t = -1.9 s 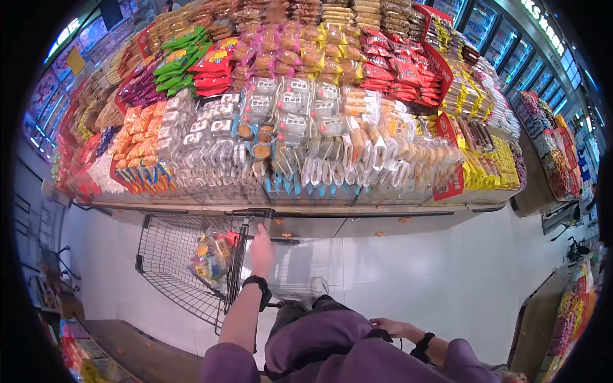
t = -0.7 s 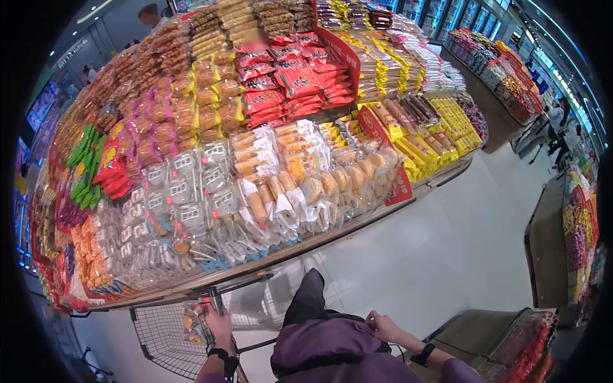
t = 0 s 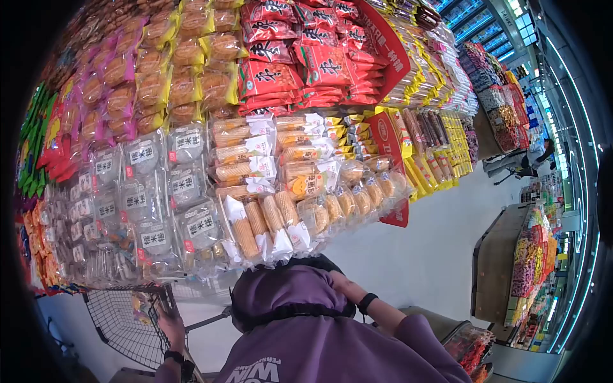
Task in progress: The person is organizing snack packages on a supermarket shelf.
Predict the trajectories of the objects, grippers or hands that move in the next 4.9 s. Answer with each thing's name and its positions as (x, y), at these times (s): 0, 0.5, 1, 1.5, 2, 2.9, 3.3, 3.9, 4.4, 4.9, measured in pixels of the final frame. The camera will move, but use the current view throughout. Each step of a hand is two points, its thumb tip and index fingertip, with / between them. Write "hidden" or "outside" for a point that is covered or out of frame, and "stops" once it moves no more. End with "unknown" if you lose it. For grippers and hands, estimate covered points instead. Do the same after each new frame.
black smartphone: hidden hidden (362, 263) (361, 268) (373, 259) (380, 250) (374, 255) (367, 259) (372, 254) hidden
right hand: (320, 285)/(323, 284) (348, 272)/(345, 269) (372, 238)/(356, 248) (367, 250)/(345, 256) (384, 243)/(362, 248) (394, 235)/(372, 236) (374, 254)/(364, 247) (375, 266)/(379, 261) (382, 232)/(372, 236) (343, 267)/(343, 270)

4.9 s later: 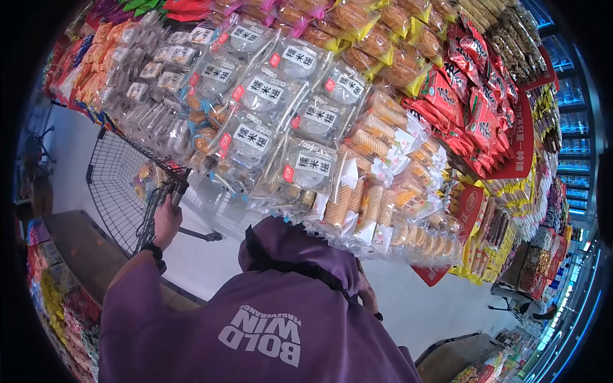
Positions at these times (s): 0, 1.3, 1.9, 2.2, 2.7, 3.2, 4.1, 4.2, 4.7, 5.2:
wire shopping cart: (131, 190) (131, 188) (134, 189) (133, 189) (137, 190) (149, 196) (133, 189) stops
right hand: (355, 281)/(351, 283) (351, 286)/(346, 272) (349, 288)/(346, 279) (353, 300)/(350, 285) (351, 271)/(346, 262) (338, 295)/(339, 277) (342, 286)/(346, 277) (345, 285)/(344, 277) (348, 288)/(341, 286) (360, 295)/(348, 298)

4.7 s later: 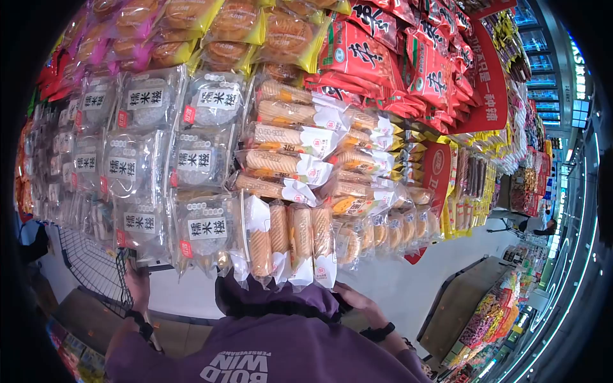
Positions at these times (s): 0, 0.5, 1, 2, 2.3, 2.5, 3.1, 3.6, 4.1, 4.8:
wire shopping cart: (99, 268) (96, 266) (99, 269) (92, 285) (85, 287) (79, 287) (73, 286) (72, 269) stops
left hand: (142, 266)/(130, 256) (139, 267)/(131, 258) (138, 266)/(130, 256) (130, 259)/(120, 249) (125, 260)/(116, 254) (122, 260)/(114, 255) (124, 263)/(119, 252) (125, 257)/(122, 246) (122, 254)/(120, 250) (116, 251)/(121, 259)
right hand: (328, 286)/(321, 283) (342, 290)/(332, 295) (331, 292)/(333, 291) (317, 326)/(317, 323) (297, 287)/(301, 287) (189, 276)/(193, 273) (97, 267)/(93, 255) (99, 265)/(99, 257) (107, 289)/(108, 281) (88, 196)/(67, 167)

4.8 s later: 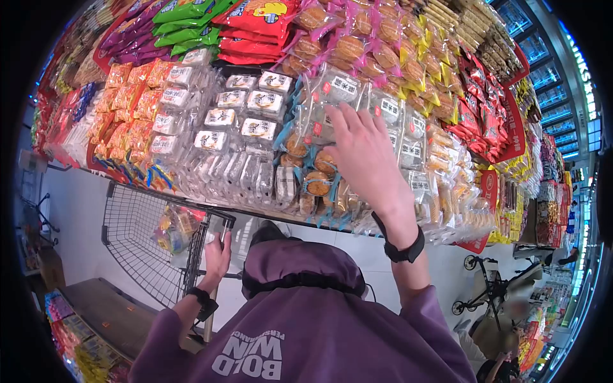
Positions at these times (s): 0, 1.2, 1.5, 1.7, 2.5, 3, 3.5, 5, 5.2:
wire shopping cart: (158, 239) (150, 242) (147, 234) stops
clear mochi packet with white label: (387, 108) hidden hidden (387, 110) (432, 119) (421, 131) hidden hidden hidden
left hand: (228, 233)/(225, 245) (229, 234)/(227, 244) (228, 241)/(221, 231) (257, 233)/(257, 225) (358, 195)/(364, 176) (353, 195)/(356, 175) (346, 208)/(351, 182) (312, 203)/(316, 178) (307, 206)/(310, 181)
right hand: (335, 144)/(334, 112) (344, 106)/(336, 79) (374, 128)/(372, 102) (388, 154)/(392, 129) (446, 149)/(456, 114) (429, 146)/(432, 115) (345, 103)/(346, 77) (389, 184)/(387, 132) (393, 174)/(392, 123)

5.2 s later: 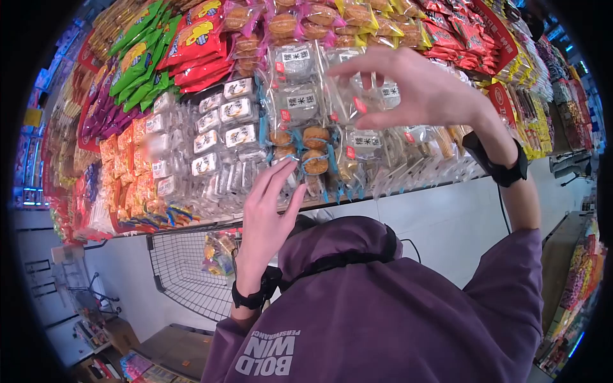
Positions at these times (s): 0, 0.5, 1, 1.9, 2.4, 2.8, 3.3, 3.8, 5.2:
left hand: (302, 188)/(294, 164) (330, 197)/(328, 169) (315, 212)/(312, 185) (301, 208)/(305, 183) (430, 178)/(445, 148) (476, 167)/(484, 143) (468, 160)/(471, 150) (482, 159)/(484, 138) (309, 266)/(311, 254)
right hand: (362, 123)/(338, 73) (348, 117)/(333, 84) (297, 76)/(279, 46) (345, 112)/(334, 76) (461, 123)/(457, 87) (499, 132)/(499, 101) (480, 152)/(476, 127) (495, 143)/(488, 118) (434, 190)/(426, 174)

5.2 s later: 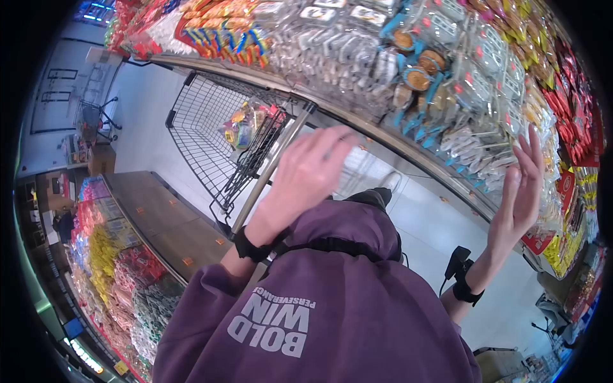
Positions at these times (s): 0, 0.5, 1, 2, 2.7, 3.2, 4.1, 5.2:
wire shopping cart: (230, 139) (208, 146) (204, 156) (214, 177) (202, 197) (196, 214) (210, 190) (247, 150)
clear bag of assorted snacks: (247, 126) (247, 126) (247, 126) (247, 126) (247, 126) (247, 126) (247, 126) (278, 139)
left hand: (337, 153)/(351, 139) (266, 196)/(257, 194) (268, 197)/(262, 194) (276, 210)/(270, 211) (278, 230)/(275, 226) (282, 244)/(279, 239) (319, 245)/(314, 234) (287, 134)/(297, 123)
right hand: (511, 166)/(512, 146) (319, 181)/(320, 165) (254, 183)/(263, 179) (261, 193)/(274, 194) (261, 215)/(269, 216) (268, 232)/(274, 230) (303, 217)/(309, 219) (313, 202)/(314, 204)

